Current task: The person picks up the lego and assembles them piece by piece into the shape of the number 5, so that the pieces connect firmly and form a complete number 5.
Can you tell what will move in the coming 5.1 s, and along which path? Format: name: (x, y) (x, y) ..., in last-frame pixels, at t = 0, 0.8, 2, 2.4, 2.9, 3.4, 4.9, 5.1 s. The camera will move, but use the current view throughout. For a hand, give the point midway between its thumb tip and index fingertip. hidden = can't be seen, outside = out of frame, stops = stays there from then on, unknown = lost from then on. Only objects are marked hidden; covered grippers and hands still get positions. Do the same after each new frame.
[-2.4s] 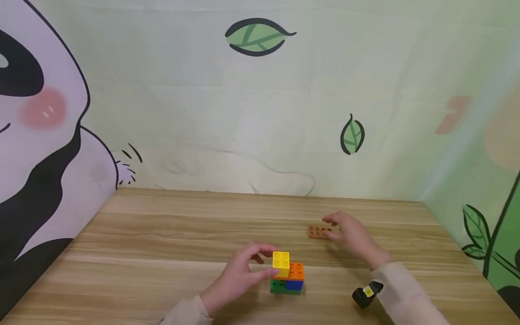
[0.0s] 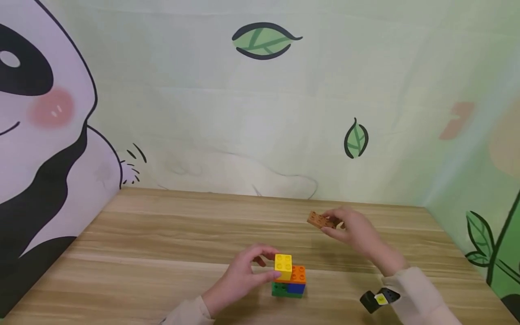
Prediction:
brown flat lego plate: (321, 220) (305, 248) (293, 261) stops
right hand: (315, 219) (296, 244) (284, 253) stops

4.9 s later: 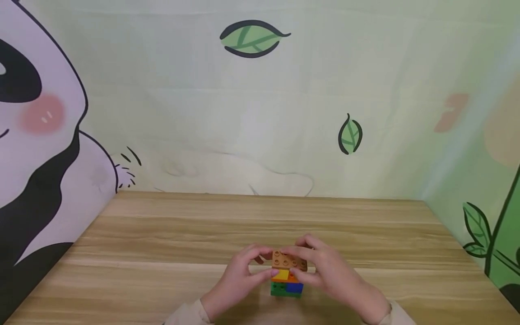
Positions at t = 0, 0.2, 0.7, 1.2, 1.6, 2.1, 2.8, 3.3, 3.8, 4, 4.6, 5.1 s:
right hand: (281, 253) (281, 253) (280, 254) (280, 253) (283, 251) (296, 251) (292, 267) (291, 266) (290, 265) (290, 266) (290, 272) (290, 272)

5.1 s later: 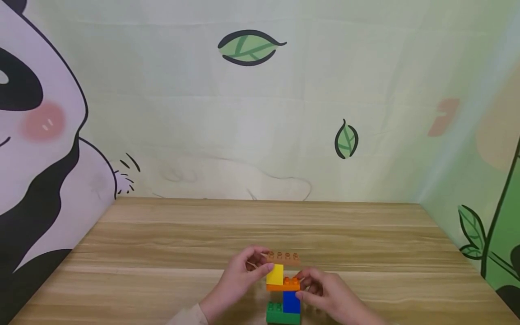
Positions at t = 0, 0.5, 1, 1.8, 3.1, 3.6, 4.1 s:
brown flat lego plate: (283, 258) (282, 257) (282, 257) (282, 259) (282, 268) stops
left hand: (270, 249) (270, 248) (270, 249) (270, 251) (270, 258) stops

